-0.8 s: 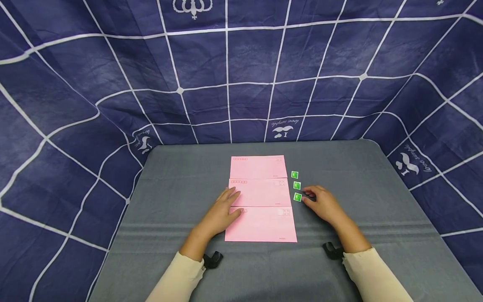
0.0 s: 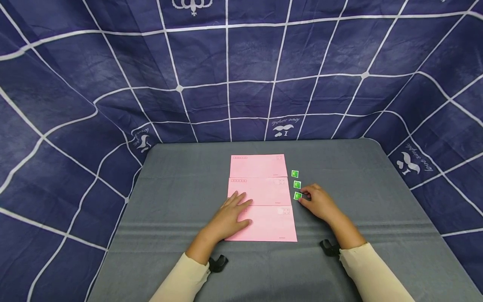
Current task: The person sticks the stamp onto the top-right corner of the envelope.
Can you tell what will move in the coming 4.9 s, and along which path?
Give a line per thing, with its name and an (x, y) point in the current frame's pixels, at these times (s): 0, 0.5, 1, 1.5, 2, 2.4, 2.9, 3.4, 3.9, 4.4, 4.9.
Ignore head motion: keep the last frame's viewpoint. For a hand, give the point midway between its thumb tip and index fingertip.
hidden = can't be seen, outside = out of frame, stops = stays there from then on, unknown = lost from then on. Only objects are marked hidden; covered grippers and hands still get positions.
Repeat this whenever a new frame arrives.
green postage stamp: (297, 196) (298, 196) (298, 196) (298, 196) (298, 196) (298, 196) (297, 196) (293, 201) (289, 204) (284, 207) (282, 210)
right hand: (299, 197) (299, 197) (300, 199) (299, 198) (301, 196) (302, 196) (301, 197) (295, 201) (292, 204) (287, 208) (284, 211)

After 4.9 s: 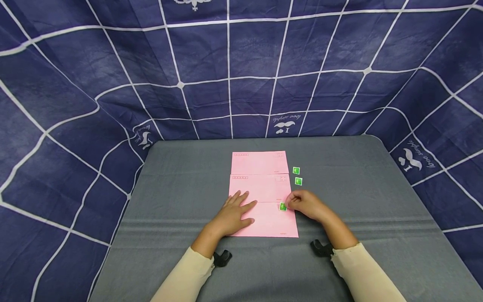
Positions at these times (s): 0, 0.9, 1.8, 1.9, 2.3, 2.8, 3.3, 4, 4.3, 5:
right hand: (286, 207) (285, 208) (284, 208) (284, 207) (283, 207) (284, 205) (283, 204) (287, 198) (290, 195) (298, 187)

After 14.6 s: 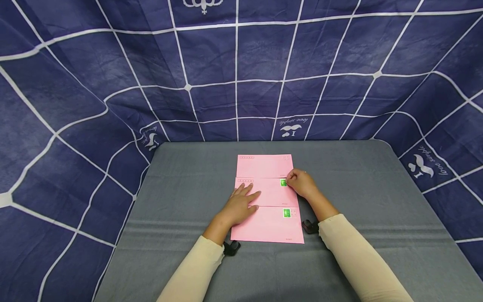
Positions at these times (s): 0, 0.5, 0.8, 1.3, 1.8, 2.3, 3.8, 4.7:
right hand: (287, 181) (288, 182) (288, 181) (290, 180) (290, 180) (291, 181) (307, 176) (308, 174)

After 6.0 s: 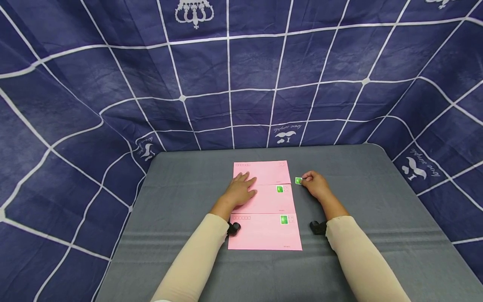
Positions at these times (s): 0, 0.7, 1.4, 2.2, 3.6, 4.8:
green postage stamp: (298, 180) (299, 181) (299, 179) (298, 176) (289, 170) (284, 167)
right hand: (302, 181) (303, 181) (303, 181) (302, 177) (291, 172) (286, 168)

